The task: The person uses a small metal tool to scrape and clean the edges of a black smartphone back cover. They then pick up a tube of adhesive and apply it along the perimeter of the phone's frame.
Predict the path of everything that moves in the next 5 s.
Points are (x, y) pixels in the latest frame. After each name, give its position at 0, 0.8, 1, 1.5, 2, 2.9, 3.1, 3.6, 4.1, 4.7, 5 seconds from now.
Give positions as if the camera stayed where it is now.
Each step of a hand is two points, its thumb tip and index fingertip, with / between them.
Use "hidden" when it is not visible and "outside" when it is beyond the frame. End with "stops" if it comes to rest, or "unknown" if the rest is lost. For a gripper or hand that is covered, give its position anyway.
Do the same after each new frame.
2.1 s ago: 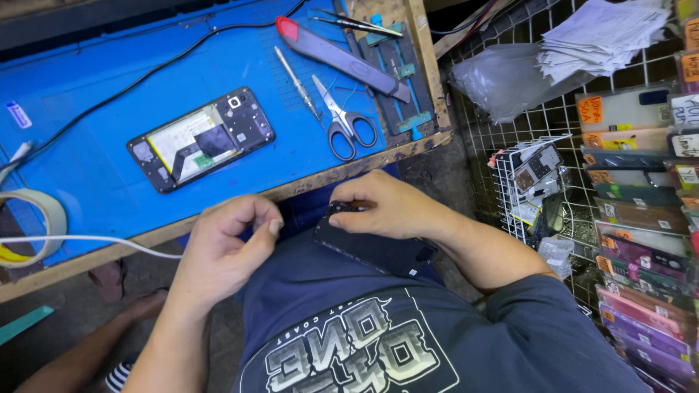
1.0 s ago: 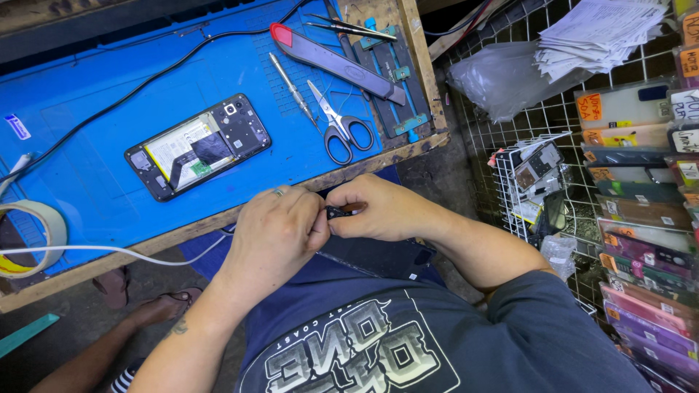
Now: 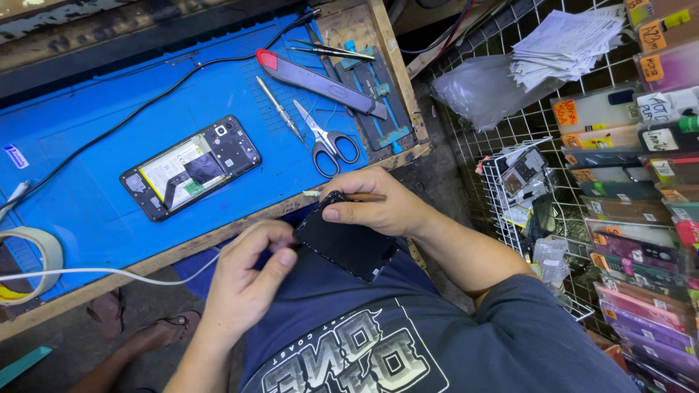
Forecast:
black smartphone back cover: (345, 239) (309, 235) (312, 236) (310, 240) (311, 235) (312, 238) (309, 236) (305, 232) (301, 228) (281, 221) (270, 199)
small scalpel with brown handle: (347, 196) (354, 194) (346, 198) (342, 199) (358, 188) (338, 189) (339, 194) (347, 188) (375, 155) (326, 127) (330, 134)
left hand: (295, 251)/(289, 241) (305, 215)/(294, 207) (310, 211)/(298, 202) (309, 209)/(300, 203) (309, 205)/(298, 198) (310, 206)/(300, 199) (306, 203)/(295, 196) (296, 197)/(286, 193) (303, 208)/(296, 193) (231, 205)/(303, 186) (217, 178)/(282, 150)
right hand: (329, 214)/(320, 209) (320, 194)/(320, 180) (324, 192)/(321, 182) (326, 200)/(326, 188) (339, 178)/(339, 172) (329, 194)/(326, 185) (325, 192)/(323, 183) (329, 174)/(332, 174) (352, 148)/(357, 145) (312, 129)/(305, 118) (309, 153)/(299, 136)

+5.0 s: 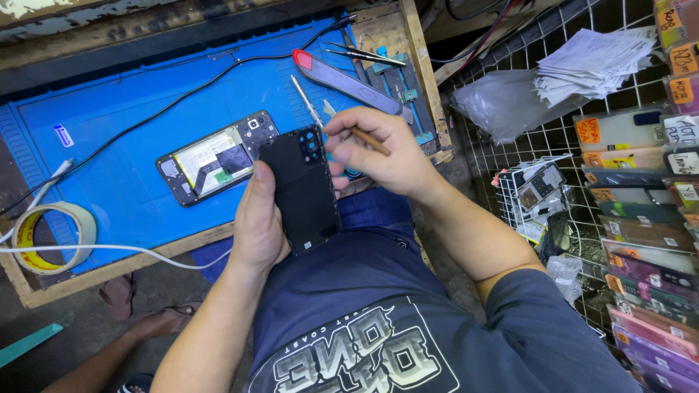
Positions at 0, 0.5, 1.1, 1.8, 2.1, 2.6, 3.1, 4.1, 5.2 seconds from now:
black smartphone back cover: (300, 190) (334, 152) (328, 160) (302, 151) (284, 149) (270, 169) (279, 173) (253, 223) (246, 243)
small scalpel with brown handle: (360, 133) (387, 126) (383, 132) (380, 139) (350, 200) (342, 215) (341, 215) (349, 222) (401, 200)
left hand: (255, 165)/(314, 145) (309, 185)/(314, 185) (295, 184)/(321, 175) (262, 175)/(319, 153) (285, 198)/(304, 145) (309, 221)/(279, 145) (320, 221)/(282, 148) (313, 238)/(262, 170) (311, 253)/(237, 198)
right hand: (340, 150)/(331, 134) (362, 128)/(365, 121) (356, 134)/(360, 127) (373, 154)/(367, 126) (333, 208)/(332, 192) (327, 216)/(324, 201) (329, 215)/(329, 201) (337, 225)/(334, 212) (390, 197)/(383, 190)

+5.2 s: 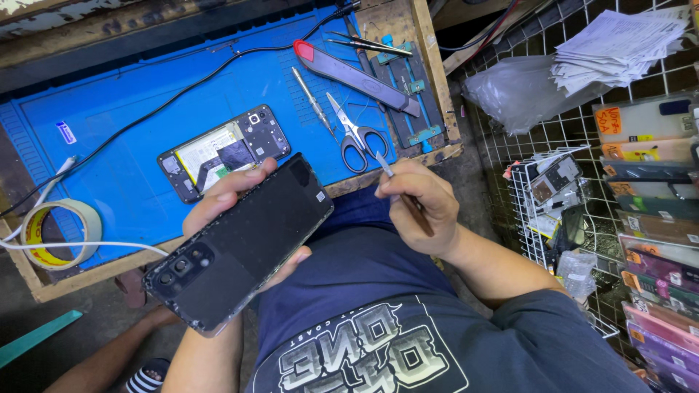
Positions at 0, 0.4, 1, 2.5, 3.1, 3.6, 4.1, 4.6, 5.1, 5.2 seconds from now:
black smartphone back cover: (242, 242) (253, 232) (265, 231) (256, 225) (243, 211) (213, 180) (186, 148) (182, 165) (177, 197) (187, 200)
small scalpel with brown handle: (405, 195) (413, 185) (363, 210) (407, 181) (322, 152) (315, 153) (307, 154) stops
red and white adhesive tube: hidden hidden hidden hidden hidden hidden outside outside (232, 19) (194, 131)
left hand: (311, 251)/(231, 197) (311, 252)/(239, 195) (321, 252)/(257, 194) (307, 247)/(252, 176) (293, 236)/(245, 161) (233, 232)/(226, 154) (167, 195)/(208, 130) (124, 198)/(206, 133) (154, 272)/(193, 136) (172, 268)/(211, 140)
right hand: (394, 192)/(387, 185) (395, 178)/(395, 170) (351, 217)/(355, 223) (379, 184)/(390, 165) (329, 157)/(299, 136) (308, 124)/(286, 93) (354, 99)/(329, 81) outside (311, 71)/(300, 19) (277, 152)/(255, 117)

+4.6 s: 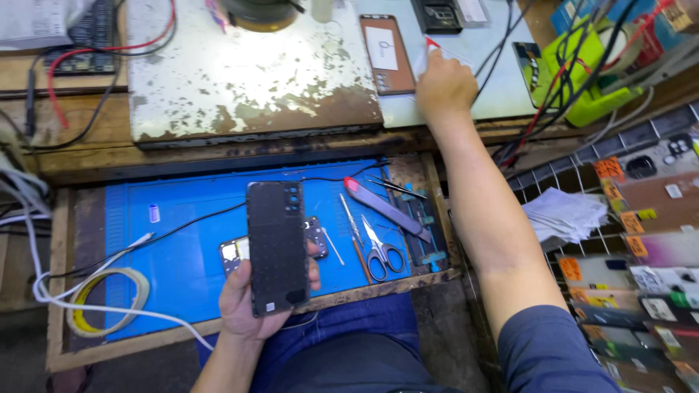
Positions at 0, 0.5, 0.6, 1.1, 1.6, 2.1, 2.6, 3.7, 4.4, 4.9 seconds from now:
black smartphone back cover: (277, 248) (275, 268) (280, 271) (244, 279) (246, 297) (188, 295) (258, 273) (310, 256) (314, 252) (317, 254)
red and white adhesive tube: (436, 61) (350, 178) (315, 227) (292, 258) (299, 273) (249, 264) (299, 258) (337, 280) (334, 283) (338, 278)
small white tube cap: hidden hidden hidden (330, 264) (337, 286) (336, 242) (336, 204) stops
left hand: (239, 262)/(295, 231) (257, 313)/(287, 231) (268, 313)/(297, 236) (234, 313)/(265, 245) (229, 331)/(265, 257) (171, 335)/(204, 253) (237, 306)/(282, 244) (276, 265)/(318, 256) (281, 264)/(318, 253) (283, 265)/(324, 252)
right hand: (429, 73)/(437, 62) (371, 205)/(372, 179) (339, 250)/(333, 226) (328, 273)/(327, 254) (338, 295)/(338, 276) (341, 229)/(343, 222) (312, 255)/(299, 233) (331, 299)/(346, 269) (328, 303)/(342, 279) (333, 293)/(345, 274)

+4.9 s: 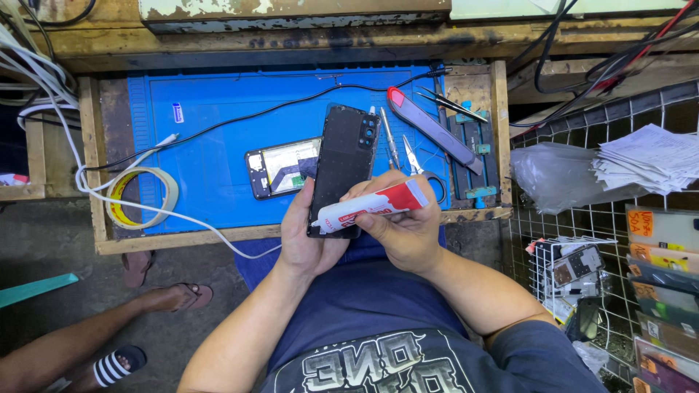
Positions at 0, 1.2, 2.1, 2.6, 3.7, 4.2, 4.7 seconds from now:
black smartphone back cover: (344, 170) (349, 177) (351, 184) (354, 189) (358, 196) stops
red and white adhesive tube: (371, 205) (385, 190) (398, 177) (405, 166) (425, 143) (424, 140) (428, 135)
left hand: (305, 179)/(352, 168) (308, 183)/(355, 178) (312, 190)/(361, 184) (316, 193)/(366, 183) (321, 196)/(372, 187) stops
right hand: (361, 218)/(378, 199) (375, 200)/(383, 182) (385, 183)/(393, 169) (394, 171)/(404, 156) (412, 147)/(434, 131) (411, 145)/(437, 127) (415, 139)/(440, 122)

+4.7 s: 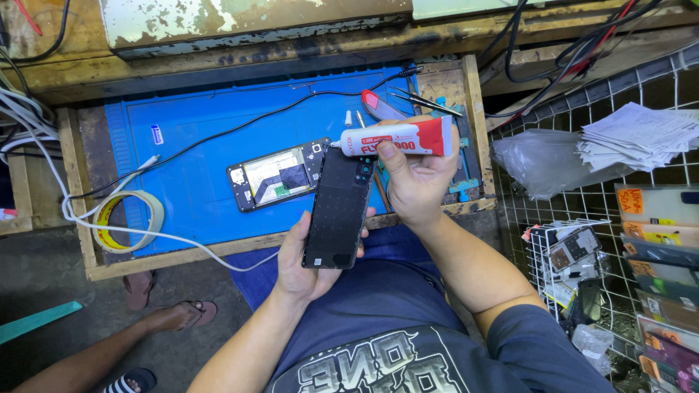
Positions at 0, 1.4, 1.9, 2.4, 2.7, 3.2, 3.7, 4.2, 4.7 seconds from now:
red and white adhesive tube: (395, 140) (426, 148) (420, 147) (433, 151) (429, 149) (416, 145) (407, 141) (402, 139) (417, 138)
right hand: (383, 144)/(406, 126) (415, 151)/(435, 136) (409, 149)/(424, 135) (423, 153)/(446, 137) (418, 152)/(441, 137) (405, 150)/(427, 133) (396, 148)/(420, 129) (390, 146)/(416, 125) (407, 143)/(426, 124)

